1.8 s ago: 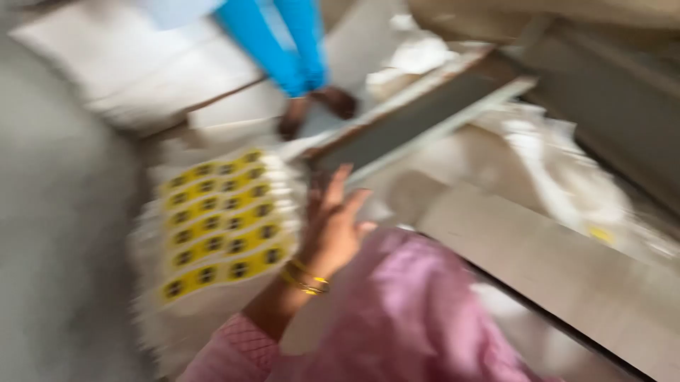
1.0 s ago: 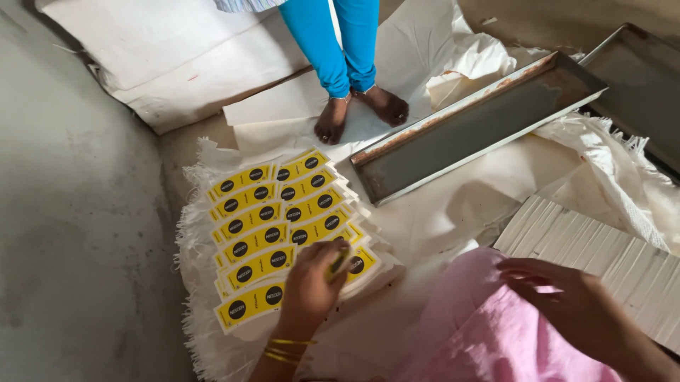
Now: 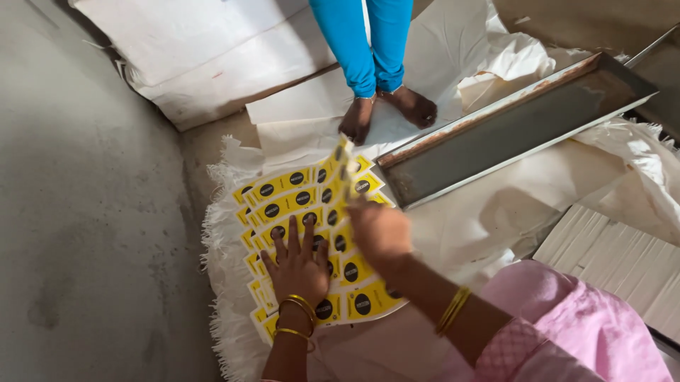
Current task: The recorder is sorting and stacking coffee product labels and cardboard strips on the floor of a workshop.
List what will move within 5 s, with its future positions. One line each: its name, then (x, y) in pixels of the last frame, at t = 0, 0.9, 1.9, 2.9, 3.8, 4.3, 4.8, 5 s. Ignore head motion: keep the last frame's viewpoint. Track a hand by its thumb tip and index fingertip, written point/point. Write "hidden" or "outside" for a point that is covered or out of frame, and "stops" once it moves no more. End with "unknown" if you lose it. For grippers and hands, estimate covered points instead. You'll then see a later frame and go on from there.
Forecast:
bunch of yellow coffee labels: (289, 239) (288, 247) (292, 246) (545, 363) (556, 375) (569, 377) outside outside
strip of yellow coffee labels: (344, 186) (359, 234) (473, 299) stops
left hand: (323, 245)/(308, 218) (306, 240)/(296, 221) (278, 207)/(275, 187) (510, 357)/(483, 344) (578, 354)/(555, 306) outside/(654, 363) outside outside
right hand: (348, 215)/(352, 209) (372, 233)/(383, 205) (330, 280)/(348, 231) outside outside outside outside outside

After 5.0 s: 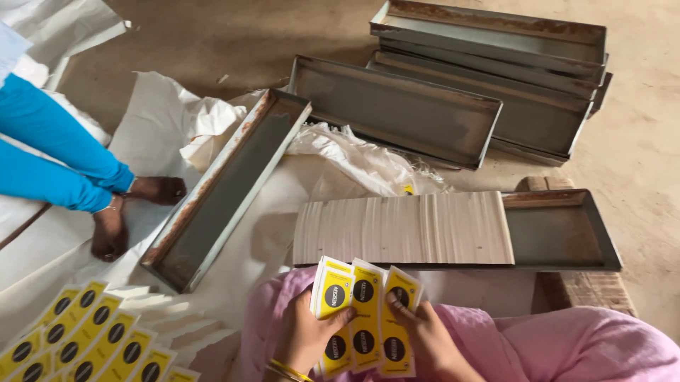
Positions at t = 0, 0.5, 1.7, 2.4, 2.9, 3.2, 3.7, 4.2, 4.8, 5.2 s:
bunch of yellow coffee labels: (364, 317) (358, 309) (397, 299) (386, 297) (410, 291) (366, 291) (247, 320) (236, 325) (247, 322) (241, 316)
left hand: (352, 309)/(344, 296) (341, 301)/(334, 288) (379, 288)/(380, 284) (356, 290)/(357, 281) (398, 307)/(386, 265) (340, 315)/(333, 281) (211, 334)/(204, 309) (179, 367)/(191, 327) (231, 336)/(218, 300) (225, 324)/(224, 309)
right hand: (388, 300)/(378, 303) (402, 293)/(390, 291) (404, 289)/(396, 282) (394, 299)/(394, 278) (422, 289)/(387, 286) (394, 302)/(376, 283) (268, 322)/(264, 300) (259, 326)/(250, 311) (300, 276)/(276, 277) (253, 329)/(251, 303)

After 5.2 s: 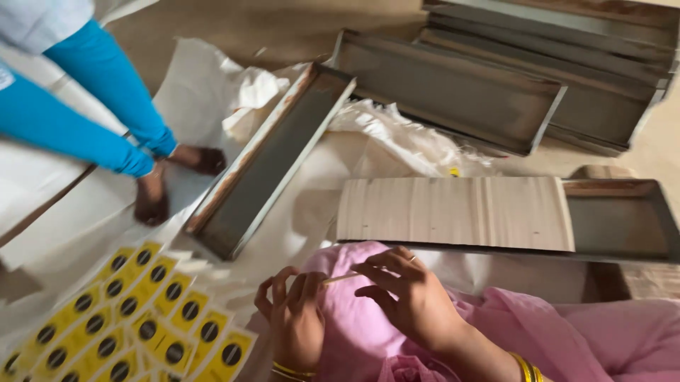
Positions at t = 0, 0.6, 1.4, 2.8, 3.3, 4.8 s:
bunch of yellow coffee labels: (342, 279) (589, 174) (576, 200) hidden hidden hidden
thin set of yellow coffee labels: (161, 342) hidden hidden (152, 328) (148, 324) (350, 332)
left hand: (320, 288)/(319, 273) (522, 180)/(546, 148) (584, 241)/(590, 201) (216, 319)/(165, 314) (189, 304)/(141, 311) (366, 339)/(374, 326)
right hand: (363, 291)/(360, 266) (597, 184)/(597, 185) (574, 191)/(573, 188) (437, 220)/(425, 202) (281, 318)/(269, 303) (310, 306)/(291, 330)

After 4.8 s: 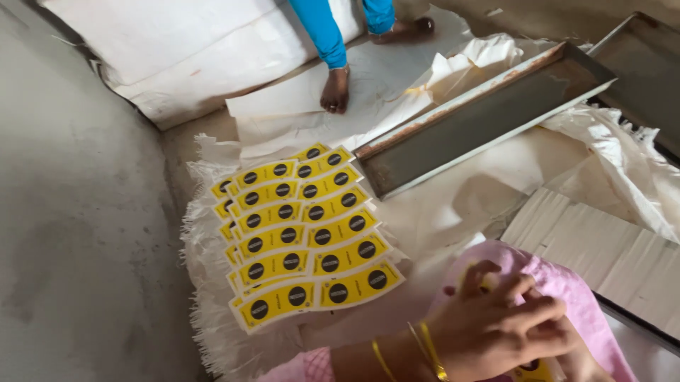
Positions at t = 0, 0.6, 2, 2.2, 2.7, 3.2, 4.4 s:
thin set of yellow coffee labels: (510, 329) (473, 295) (499, 304) (478, 297) stops
left hand: (526, 347)/(540, 341) (455, 293)/(467, 284) (434, 286)/(451, 276) (447, 283)/(457, 260) (438, 284)/(439, 272) (441, 283)/(438, 274) (454, 282)/(456, 271)
right hand: (459, 279)/(422, 286) (487, 320)/(475, 298) (570, 316)/(569, 289) (491, 315)/(491, 291) (502, 317)/(492, 288) (499, 315)/(493, 284) (495, 306)/(489, 285)

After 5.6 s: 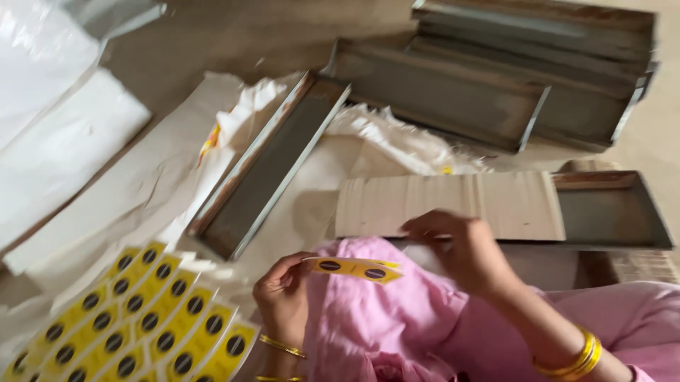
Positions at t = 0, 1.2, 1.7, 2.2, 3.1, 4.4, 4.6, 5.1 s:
strip of yellow coffee labels: (181, 322) (181, 322) (181, 322) (205, 301) (191, 308) (177, 314) stops
thin set of yellow coffee labels: (355, 268) (582, 180) hidden hidden hidden hidden hidden hidden
bunch of yellow coffee labels: hidden hidden hidden hidden hidden (302, 244) (338, 316) (352, 296)
left hand: (310, 260)/(309, 254) (597, 222)/(609, 182) (490, 188)/(485, 158) (260, 276)/(216, 255) (106, 352)/(92, 338) (130, 355)/(98, 337) (205, 329)/(190, 310) (348, 323)/(348, 314)
right hand: (418, 235)/(408, 227) (567, 178)/(568, 171) (580, 128)/(550, 158) unknown

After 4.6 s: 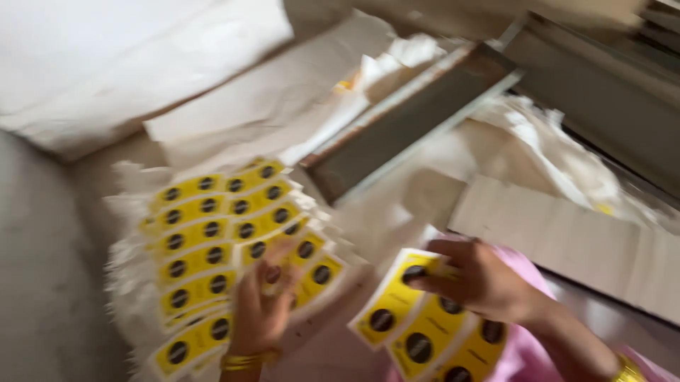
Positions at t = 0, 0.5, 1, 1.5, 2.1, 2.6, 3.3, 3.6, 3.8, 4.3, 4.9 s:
bunch of yellow coffee labels: (430, 324) (452, 310) (509, 316) (561, 323) (577, 320) (564, 328) (435, 289) (425, 285) (438, 288) (461, 304) (583, 278)
left hand: (296, 273)/(288, 249) (441, 337)/(439, 326) (474, 332)/(472, 305) (551, 329)/(547, 291) (540, 291)/(529, 284) (573, 303)/(567, 253) (383, 305)/(389, 275) (354, 314)/(366, 286) (361, 284)/(372, 259) (463, 308)/(438, 261) (552, 277)/(590, 252)
right hand: (416, 275)/(422, 253) (540, 322)/(497, 289) (522, 327)/(520, 312) (638, 320)/(579, 301) (651, 323)/(607, 294) (554, 325)/(532, 314) (457, 305)/(456, 272) (455, 301)/(449, 274) (458, 308)/(451, 276) (492, 313)/(493, 282) (615, 309)/(608, 295)

